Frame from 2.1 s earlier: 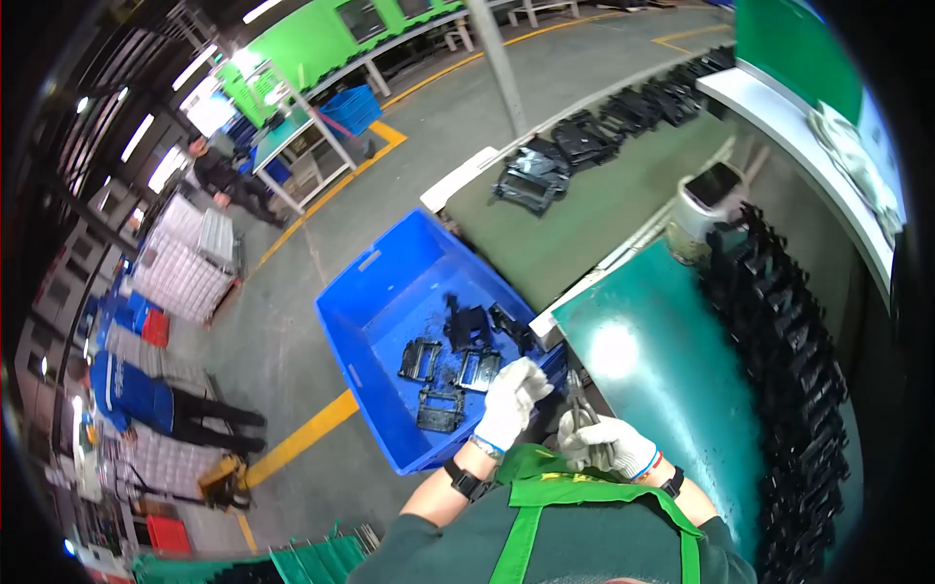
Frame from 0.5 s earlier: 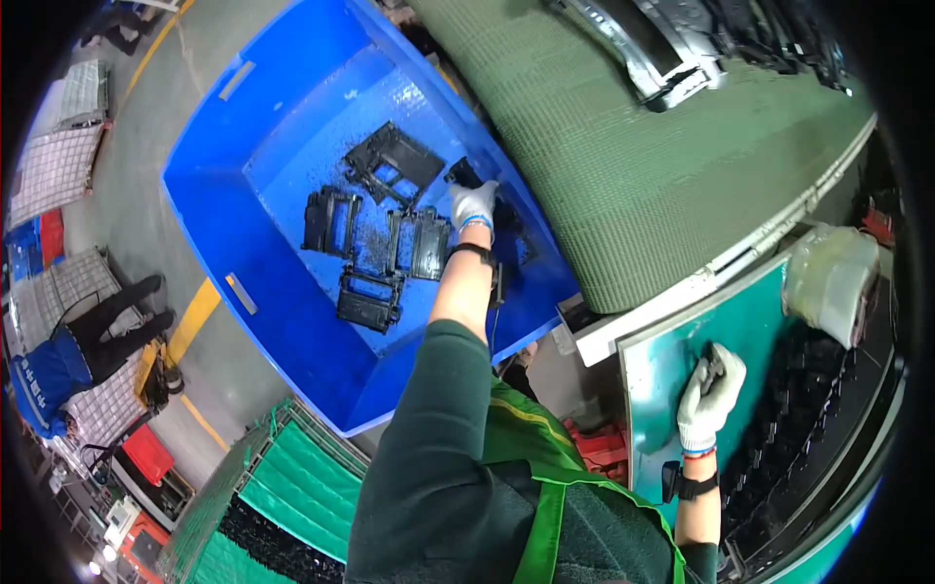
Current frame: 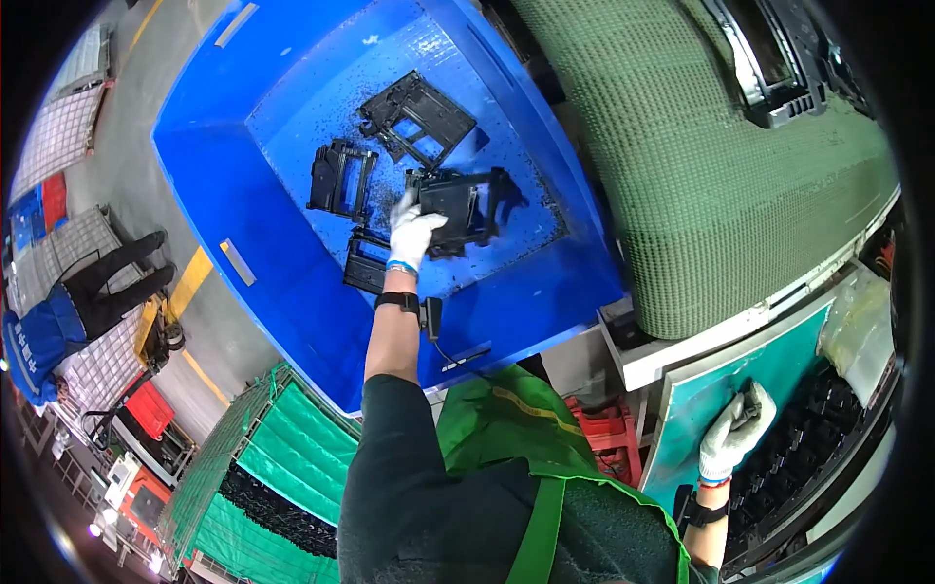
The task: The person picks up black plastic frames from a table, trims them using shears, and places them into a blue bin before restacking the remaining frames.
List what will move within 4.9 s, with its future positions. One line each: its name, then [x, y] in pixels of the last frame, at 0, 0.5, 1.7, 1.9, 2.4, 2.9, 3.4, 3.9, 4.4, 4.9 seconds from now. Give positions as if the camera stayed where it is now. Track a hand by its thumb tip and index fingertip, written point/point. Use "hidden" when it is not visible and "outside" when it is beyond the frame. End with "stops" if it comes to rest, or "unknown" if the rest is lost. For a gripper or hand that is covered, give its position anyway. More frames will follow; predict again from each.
metal trimming shears: [747, 409] [745, 403] [712, 478] [706, 490] [688, 528] [696, 513] [668, 504] [677, 505] [699, 536] [655, 504]
black plastic frame: [462, 204] [477, 206] [650, 519] [658, 519] [676, 539] [699, 506] [680, 488] [684, 489] [702, 528] [706, 448]
black plastic frame: [446, 234] [470, 235] [604, 547] [609, 548] [619, 569] [739, 520] [721, 440] [725, 400] [757, 495] [757, 495]
left hand: [439, 215]/[434, 201] [455, 222]/[452, 218] [615, 536]/[651, 490] [626, 530]/[663, 480] [644, 538]/[690, 505] [685, 508]/[695, 511] [702, 413]/[707, 416] [699, 400]/[715, 341] [683, 529]/[729, 491] [697, 458]/[712, 426]
right hand: [740, 403]/[754, 385] [744, 395]/[755, 378] [671, 502]/[713, 456] [670, 511]/[707, 473] [664, 542]/[688, 516] [676, 516]/[680, 502] [661, 502]/[664, 486] [665, 505]/[667, 489] [681, 547]/[695, 514] [634, 519]/[657, 504]

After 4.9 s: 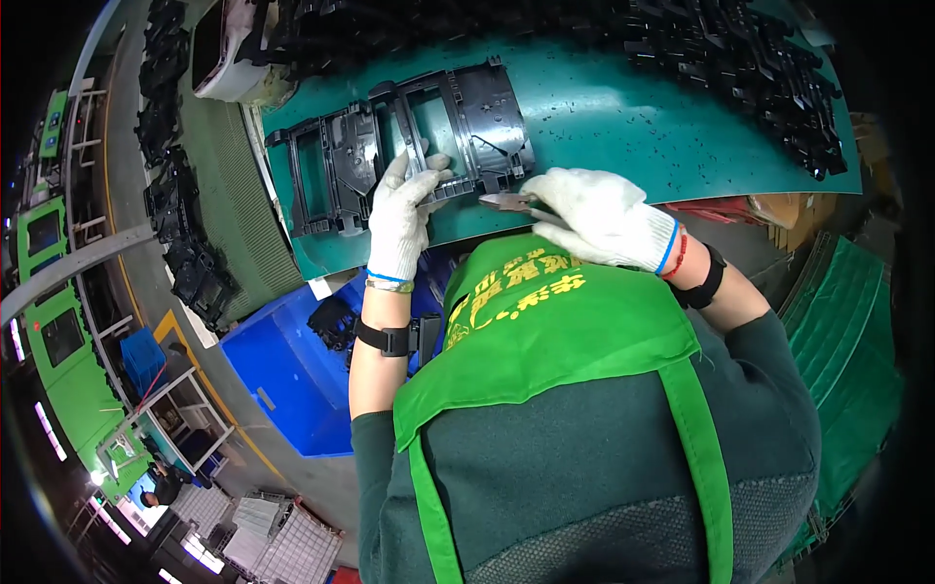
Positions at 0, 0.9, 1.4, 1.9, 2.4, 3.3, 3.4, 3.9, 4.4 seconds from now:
metal trimming shears: [514, 203] [510, 133] [500, 167] [446, 141] [446, 206] hidden hidden hidden hidden
black plastic frame: [460, 131] [488, 119] [495, 111] [419, 117] stops
black plastic frame: [202, 283] [202, 283] [202, 283] [202, 283] [202, 283] [165, 314] [145, 305] [174, 349] [259, 332]
black plastic frame: [184, 251] [184, 251] [184, 251] [184, 251] [184, 251] [184, 251] [183, 246] [197, 287] [347, 225]
left hand: [432, 171]/[425, 144] [447, 146]/[443, 129] [304, 193]/[292, 181] [312, 169]/[306, 151] [240, 288]/[247, 319] [182, 283]/[198, 273] [170, 277]/[181, 282] [248, 325]/[222, 315] [326, 331]/[320, 287]
right hand: [545, 230]/[533, 190] [527, 165]/[503, 124] [519, 173]/[484, 150] [466, 154]/[424, 128] [453, 210]/[417, 188] [480, 246]/[440, 234] [482, 246]/[442, 232] [446, 217]/[413, 189] [386, 221]/[366, 175]

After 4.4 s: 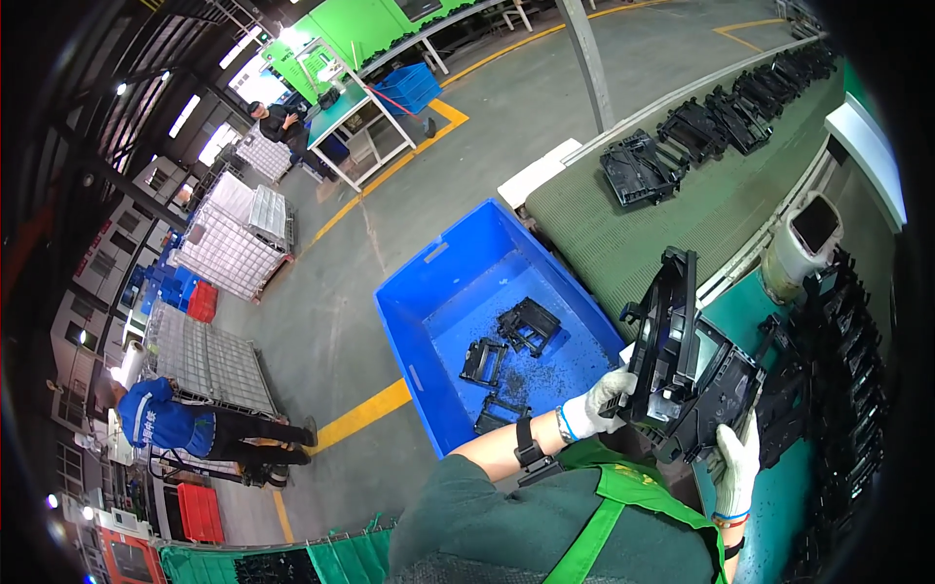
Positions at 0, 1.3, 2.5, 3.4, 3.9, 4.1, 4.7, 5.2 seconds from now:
metal trimming shears: hidden [787, 477] [702, 422] [647, 341] [658, 359] [626, 382] [692, 425] [740, 458]
black plastic frame: [662, 339] [679, 346] [662, 398] [600, 343] [562, 353] [558, 356] [553, 357] [599, 378]
black plastic frame: [716, 391] [752, 449] [772, 438] stops
left hand: [633, 384]/[663, 370] [636, 363]/[644, 346] [618, 407]/[631, 390] [604, 382]/[601, 371] [587, 379]/[579, 349] [584, 384]/[583, 343] [577, 384]/[573, 349] [610, 373]/[612, 327]
right hand: [725, 426]/[739, 392] [774, 483]/[779, 470] [722, 429]/[727, 412] [655, 365]/[670, 341] [639, 388]/[647, 380] [609, 396]/[610, 399] [607, 416]/[611, 414] [730, 477]/[754, 450]

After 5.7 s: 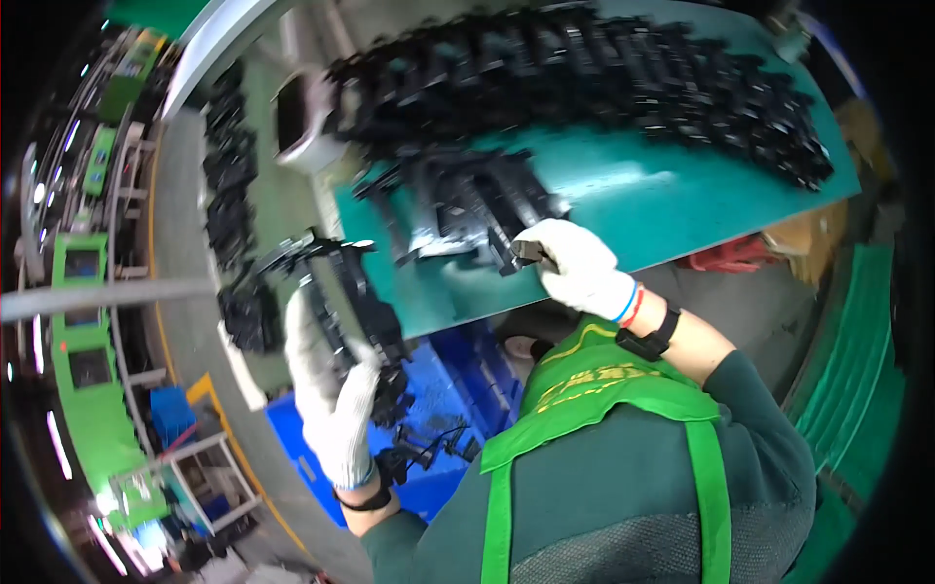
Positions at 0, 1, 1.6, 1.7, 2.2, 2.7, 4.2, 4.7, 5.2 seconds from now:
metal trimming shears: [529, 251] hidden hidden hidden hidden [510, 256] [518, 229] [648, 200] [699, 204]
black plastic frame: [343, 314] [801, 126] [800, 142] stops
black plastic frame: [504, 209] [829, 177] [810, 157] [811, 160] [816, 147] stops
black plastic frame: [251, 314] [251, 314] [251, 314] [251, 314] [251, 314] [242, 340] [382, 320] [484, 238] [497, 190]
black plastic frame: [239, 301] [239, 301] [239, 301] [239, 301] [239, 301] [240, 316] [429, 281] [583, 202] [639, 188]
left hand: [372, 373]/[298, 307] [816, 133]/[811, 125] [803, 207]/[808, 190] [752, 190]/[756, 159] [302, 365]/[282, 367] [277, 346]/[262, 331] [363, 265]/[370, 253] [464, 190]/[455, 183] [499, 166]/[478, 145]
right hand: [540, 267]/[516, 245] [823, 212]/[831, 206] [821, 187]/[819, 169] [832, 192]/[830, 173] [774, 161]/[777, 132] [522, 273]/[490, 246] [506, 270]/[488, 244] [624, 191]/[630, 198] [681, 192]/[686, 200]

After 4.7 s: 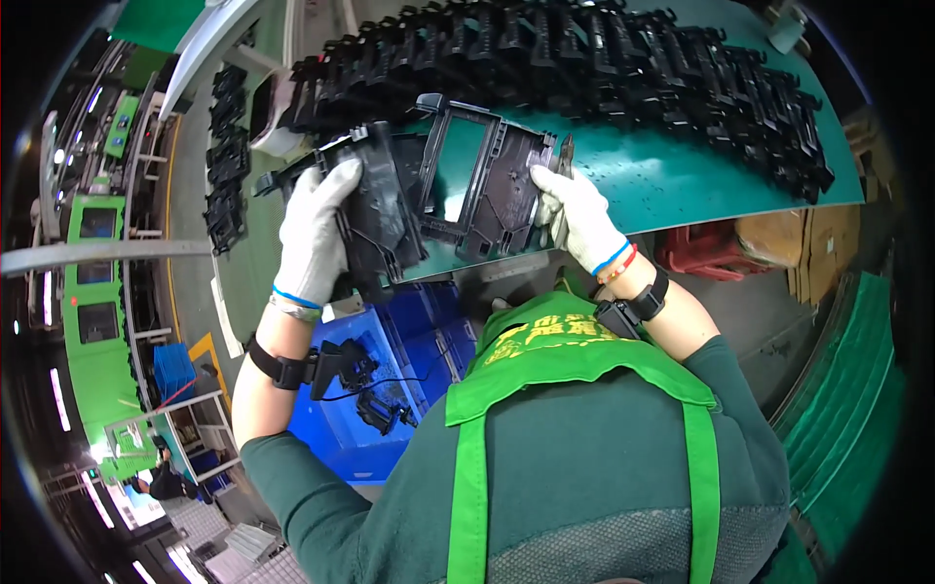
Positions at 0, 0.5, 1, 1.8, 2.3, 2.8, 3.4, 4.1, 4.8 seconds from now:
metal trimming shears: [562, 178] [636, 189] [630, 184] [589, 169] [589, 150] [608, 152] [607, 193] [640, 174] [522, 213]
black plastic frame: [355, 204] [414, 167] [417, 169] [406, 167] [406, 167] [406, 167] [406, 167] [406, 167] [401, 174]
black plastic frame: [485, 178] [563, 167] [566, 172] [520, 174] [517, 148] [534, 165] [487, 149] [508, 170] [479, 172]
left hand: [351, 168]/[355, 161] [423, 146]/[416, 127] [433, 153]/[408, 134] [472, 169]/[486, 156] [529, 183]/[517, 162] [554, 200]/[535, 169] [431, 177]/[454, 177] [461, 190]/[471, 191] [387, 170]/[364, 138]
right hand: [532, 168]/[542, 176] [613, 174]/[621, 183] [617, 182]/[604, 175] [576, 173]/[564, 163] [583, 172]/[592, 138] [603, 175]/[610, 160] [596, 210]/[611, 183] [611, 193]/[620, 176] [531, 231]/[503, 201]

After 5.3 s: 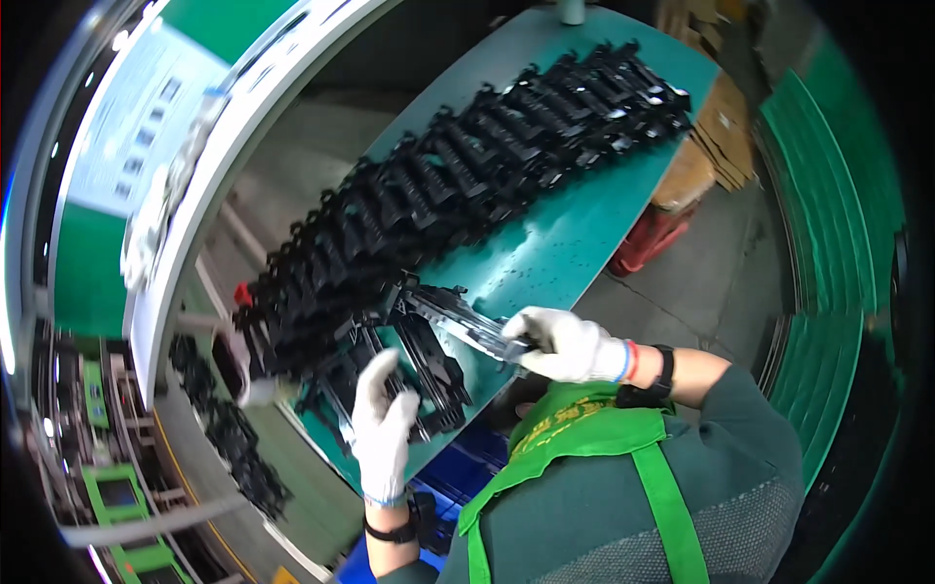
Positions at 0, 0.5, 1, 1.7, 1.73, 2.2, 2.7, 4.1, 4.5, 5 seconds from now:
metal trimming shears: [522, 345] [816, 187] [723, 112] [698, 96] [702, 97] [659, 201] [489, 272] [501, 290] stops
black plastic frame: [416, 365] [742, 138] [660, 70] [670, 74] stops
black plastic frame: [460, 321] [794, 117] [706, 78] [695, 79] [696, 79] [686, 76] stops
left hand: [409, 396]/[388, 353] [731, 139]/[716, 115] [680, 66]/[669, 64] [697, 147]/[688, 115] [697, 155]/[690, 121] [583, 244]/[573, 213] [649, 289]/[663, 265] [615, 100]/[561, 96] [638, 94]/[585, 95] [631, 98]/[578, 92]
right hand: [524, 359]/[502, 337] [778, 181]/[788, 169] [705, 120]/[709, 105] [694, 114]/[684, 95] [695, 114]/[684, 96] [661, 206]/[653, 193] [494, 339]/[475, 323] [638, 74]/[655, 79] [641, 68]/[654, 77] [636, 67]/[652, 79]

